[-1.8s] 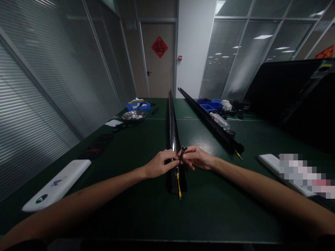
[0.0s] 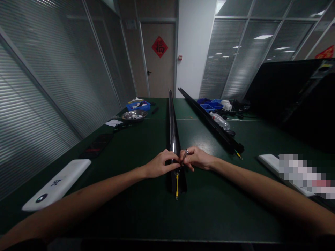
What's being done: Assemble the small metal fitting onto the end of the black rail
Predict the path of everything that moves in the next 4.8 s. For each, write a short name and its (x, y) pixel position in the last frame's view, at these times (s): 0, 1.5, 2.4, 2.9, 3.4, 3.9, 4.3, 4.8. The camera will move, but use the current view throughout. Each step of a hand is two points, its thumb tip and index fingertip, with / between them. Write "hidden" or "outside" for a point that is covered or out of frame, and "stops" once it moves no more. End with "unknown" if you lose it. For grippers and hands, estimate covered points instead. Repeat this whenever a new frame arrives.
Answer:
left hand: (181, 166)/(182, 166) (179, 166)/(181, 168) (180, 168)/(182, 166) (180, 163)/(181, 166) (177, 158)/(179, 158) (179, 161)/(179, 161) (180, 164)/(179, 166) (180, 164)/(179, 167)
right hand: (183, 162)/(181, 161) (180, 161)/(178, 160) (181, 161)/(182, 161) (180, 154)/(183, 157) (179, 155)/(183, 155) (183, 146)/(181, 154) stops

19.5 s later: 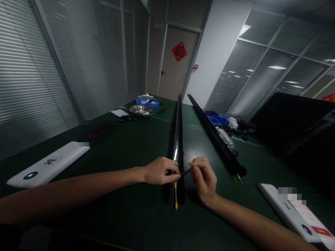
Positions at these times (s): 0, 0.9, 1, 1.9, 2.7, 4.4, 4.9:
left hand: (180, 179)/(180, 181) (179, 179)/(179, 181) (179, 179)/(179, 180) (178, 160)/(180, 160) (176, 169)/(183, 172) unknown

